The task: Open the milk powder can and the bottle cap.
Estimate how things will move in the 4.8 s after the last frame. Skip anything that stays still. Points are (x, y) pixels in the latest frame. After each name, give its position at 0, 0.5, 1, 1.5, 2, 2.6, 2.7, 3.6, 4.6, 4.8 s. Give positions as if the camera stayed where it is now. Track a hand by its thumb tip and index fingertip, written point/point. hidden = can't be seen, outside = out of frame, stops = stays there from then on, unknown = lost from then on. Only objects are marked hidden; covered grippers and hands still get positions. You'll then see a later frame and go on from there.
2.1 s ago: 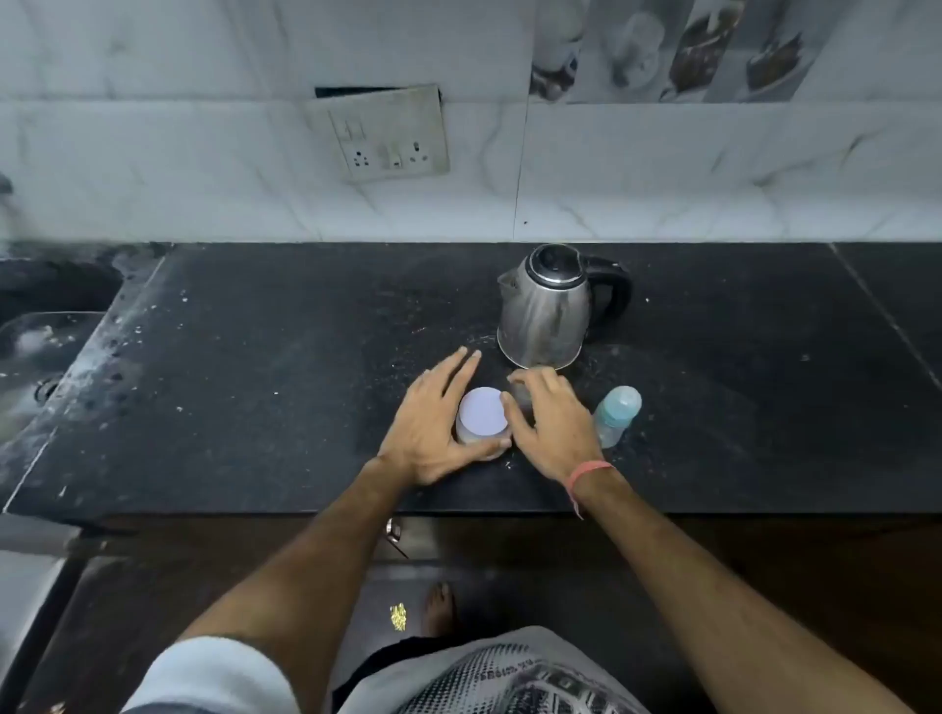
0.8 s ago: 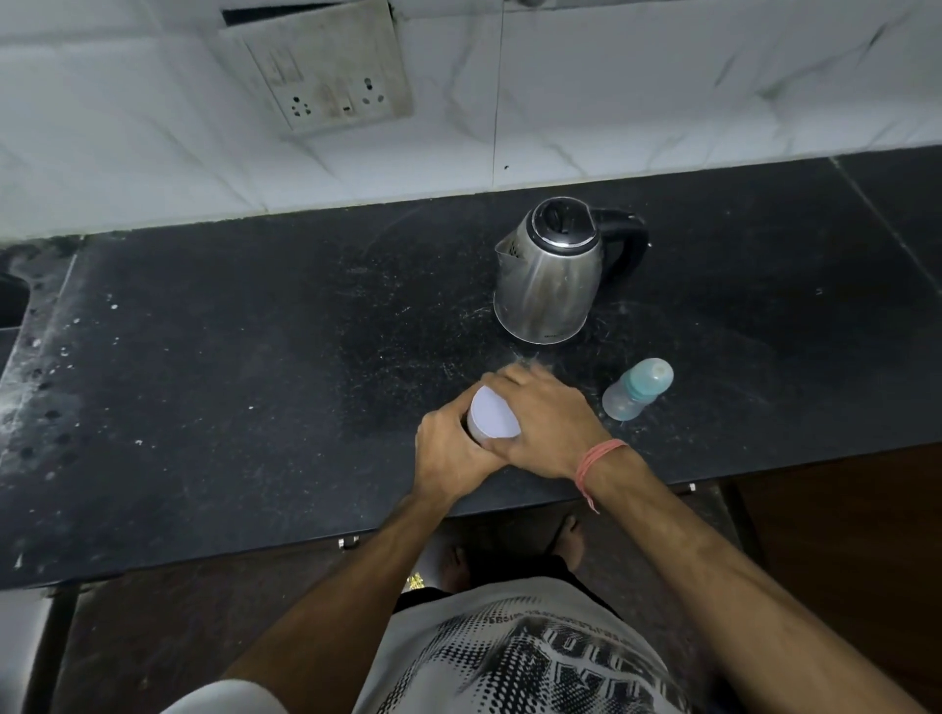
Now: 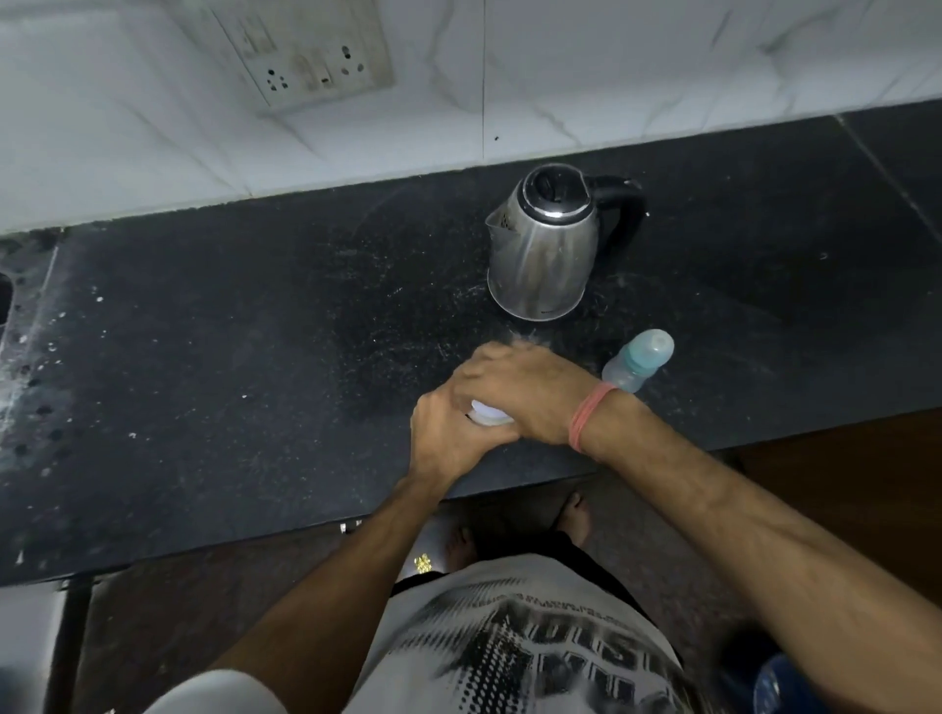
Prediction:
small milk powder jar: (487, 401) (497, 396) (498, 397) (512, 394) stops
round lavender jar lid: (490, 411) (553, 349) (565, 415) (570, 419) (598, 407) (644, 388) stops
clear dome bottle cap: (653, 347) (653, 347) (653, 347) (653, 347) (653, 347) (657, 346) (656, 347) (711, 367) hidden hidden
left hand: (527, 425)/(494, 394) (532, 419)/(498, 368) (526, 421)/(473, 354) (554, 402)/(519, 340) (657, 387)/(633, 331) (654, 366)/(639, 339) (651, 368)/(635, 338) (669, 369)/(637, 337) (645, 375)/(631, 339) (634, 378)/(630, 341)
right hand: (494, 424)/(456, 407) (537, 384)/(544, 320) (549, 445)/(576, 422) (549, 449)/(570, 414) (671, 353)/(688, 322) (644, 360)/(647, 322) (647, 362)/(643, 322) (705, 387)/(704, 348) (636, 369)/(642, 327) (631, 369)/(640, 335)

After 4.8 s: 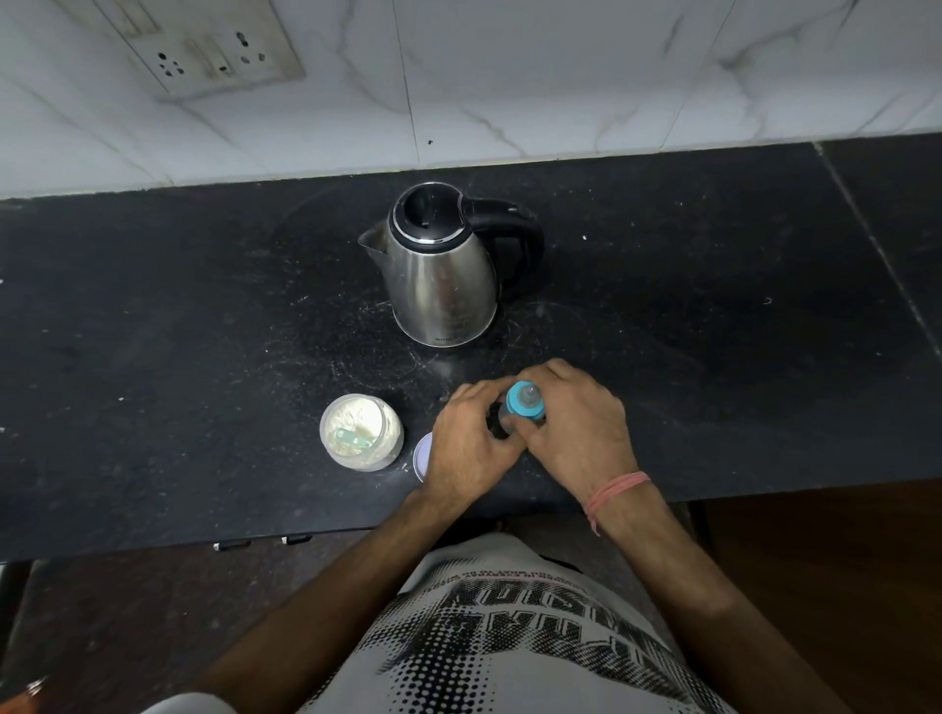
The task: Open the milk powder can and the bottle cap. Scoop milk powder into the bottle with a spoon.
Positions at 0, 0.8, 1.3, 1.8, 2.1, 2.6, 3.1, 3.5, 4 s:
teal bottle ring with nipple: (525, 399) (527, 398) (525, 398) (539, 384) (581, 424) (551, 463) (536, 465) stops
left hand: (519, 422)/(520, 381) (525, 420)/(523, 381) (520, 423)/(522, 383) (538, 415)/(525, 384) (548, 422)/(527, 386) (521, 455)/(501, 380) (481, 445)/(465, 396) (421, 425)/(350, 375) (401, 444)/(349, 403)
right hand: (505, 415)/(522, 378) (504, 413)/(526, 378) (501, 416)/(515, 373) (530, 410)/(520, 368) (566, 448)/(578, 386) (543, 477)/(562, 417) (532, 474)/(544, 421) (492, 451)/(525, 407) (376, 440)/(365, 420)

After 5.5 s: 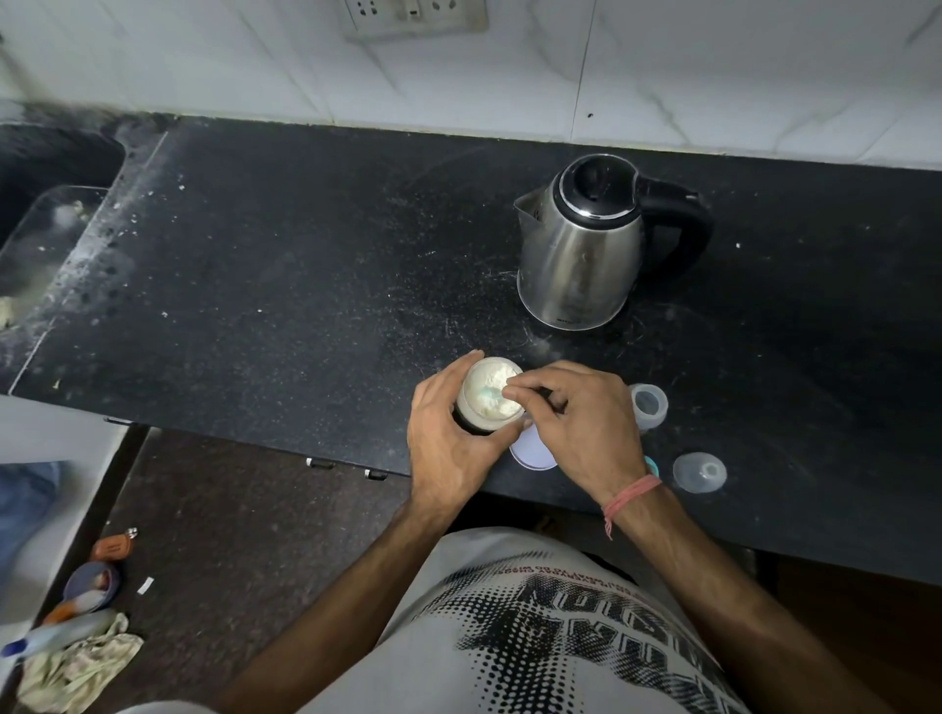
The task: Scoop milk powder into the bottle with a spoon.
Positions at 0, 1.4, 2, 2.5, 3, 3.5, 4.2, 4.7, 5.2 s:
small milk powder jar: (490, 395) (483, 390) (478, 390) (480, 388) (481, 389) (513, 388) stops
pale green measuring scoop: (493, 396) (485, 380) (478, 381) (484, 383) (494, 377) (611, 336) (699, 405) (677, 401) (670, 400)
left hand: (531, 413)/(483, 357) (519, 409)/(474, 356) (518, 410)/(474, 356) (520, 410)/(471, 357) (528, 413)/(459, 346) (601, 414)/(510, 290) (661, 436)/(646, 382) (651, 429)/(639, 380) (647, 433)/(635, 383)
right hand: (508, 387)/(510, 384) (504, 392)/(503, 387) (488, 369)/(494, 370) (499, 373)/(500, 375) (526, 368)/(528, 369) (659, 347)/(651, 350) (744, 421)/(738, 420) (715, 418)/(717, 409) (700, 420)/(706, 408)

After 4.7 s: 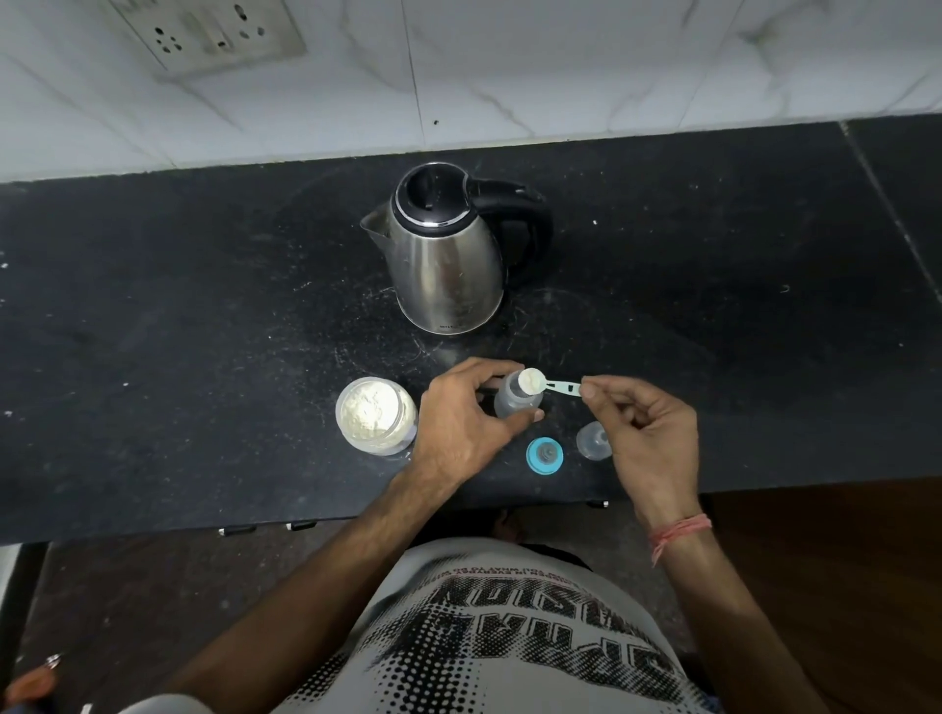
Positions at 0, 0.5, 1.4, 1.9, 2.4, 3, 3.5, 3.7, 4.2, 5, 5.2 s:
small milk powder jar: (377, 417) (377, 417) (377, 417) (377, 417) (377, 417) (377, 417) (377, 417) (377, 417) (377, 417) (347, 424) (339, 428)
pale green measuring scoop: (548, 384) (541, 386) (529, 388) (531, 388) (529, 388) (528, 388) (530, 386) (530, 385) (540, 363) (361, 396) (368, 412)
left hand: (540, 414)/(521, 370) (539, 418)/(519, 373) (537, 416)/(519, 371) (537, 416)/(518, 370) (536, 416)/(516, 371) (536, 416)/(517, 373) (534, 416)/(516, 371) (534, 416)/(517, 372) (546, 409)/(483, 326) (409, 424)/(357, 389) (408, 424)/(356, 389)
right hand: (588, 390)/(588, 382) (576, 396)/(578, 383) (576, 407)/(567, 390) (568, 412)/(564, 399) (578, 408)/(562, 398) (582, 403)/(558, 388) (568, 394)/(557, 376) (566, 394)/(558, 380) (582, 363)/(584, 355) (379, 382)/(365, 372) (374, 391)/(357, 385)

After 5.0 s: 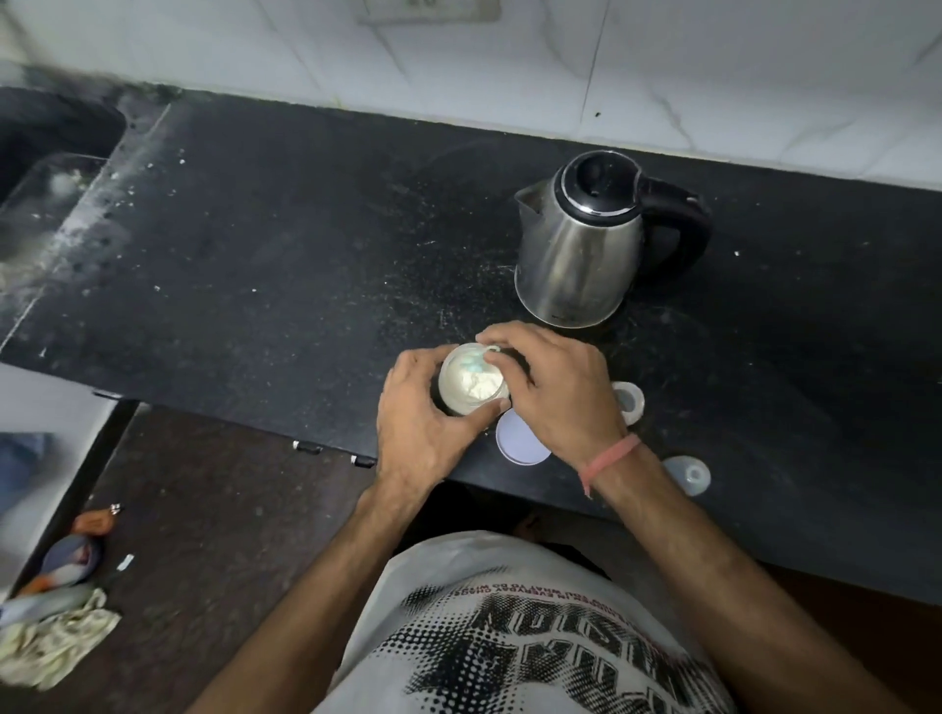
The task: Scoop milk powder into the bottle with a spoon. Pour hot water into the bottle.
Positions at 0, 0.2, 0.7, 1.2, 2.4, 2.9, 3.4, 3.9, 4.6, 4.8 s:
small milk powder jar: (473, 380) (465, 381) (452, 386) (495, 398) stops
clear baby bottle: (626, 403) (626, 403) (626, 403) hidden (608, 375) (529, 279) (524, 289) (528, 297) (541, 313) (541, 314)
pale green measuring scoop: (477, 359) (472, 377) (472, 384) hidden (473, 376) hidden hidden hidden hidden hidden
steel electric kettle: (583, 241) (583, 241) (583, 241) (583, 241) (583, 241) (583, 241) (598, 263) (655, 283) (670, 295) (671, 298)
left hand: (509, 400)/(467, 352) (506, 399)/(465, 351) (505, 398)/(464, 349) (535, 401)/(485, 329) (633, 393)/(616, 349) (553, 297)/(526, 251) (545, 296)/(524, 265) (556, 312)/(531, 277) (567, 334)/(542, 295) (567, 333)/(542, 293)
right hand: (496, 351)/(486, 338) (483, 358)/(468, 348) (477, 366)/(458, 352) (529, 367)/(526, 343) (643, 394)/(653, 366) (687, 191)/(700, 182) (717, 178)/(707, 257) (788, 163)/(793, 250) (749, 144)/(770, 228) (744, 149)/(766, 231)

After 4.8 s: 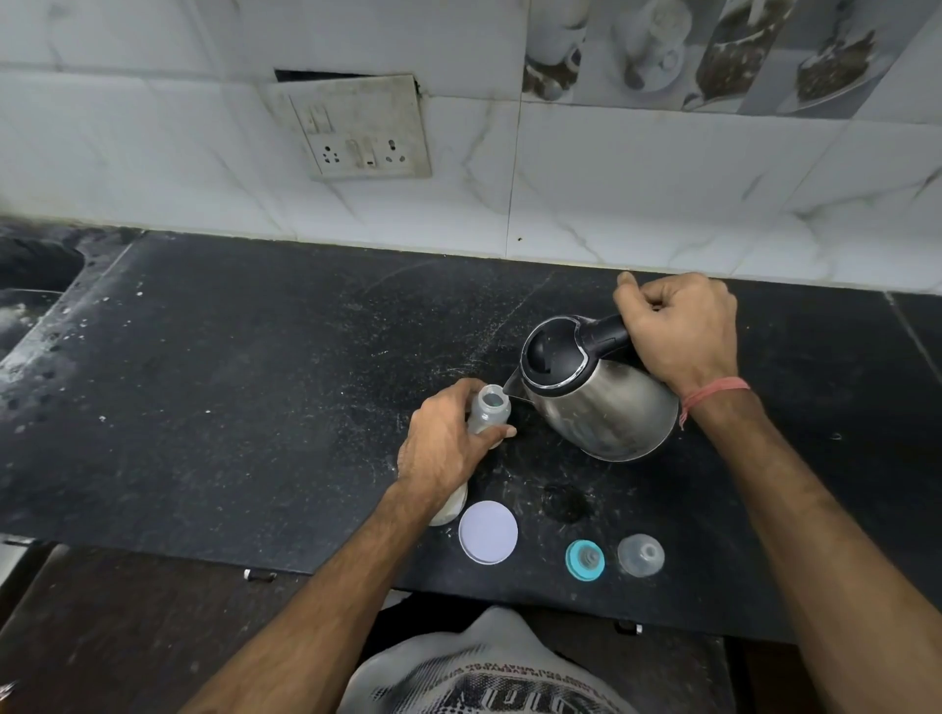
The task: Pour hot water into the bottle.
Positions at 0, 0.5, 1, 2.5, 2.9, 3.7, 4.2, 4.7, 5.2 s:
right hand: (625, 276)/(655, 334) (612, 281)/(651, 335) (601, 280)/(640, 332) (587, 281)/(632, 329) (584, 281)/(632, 326) stops

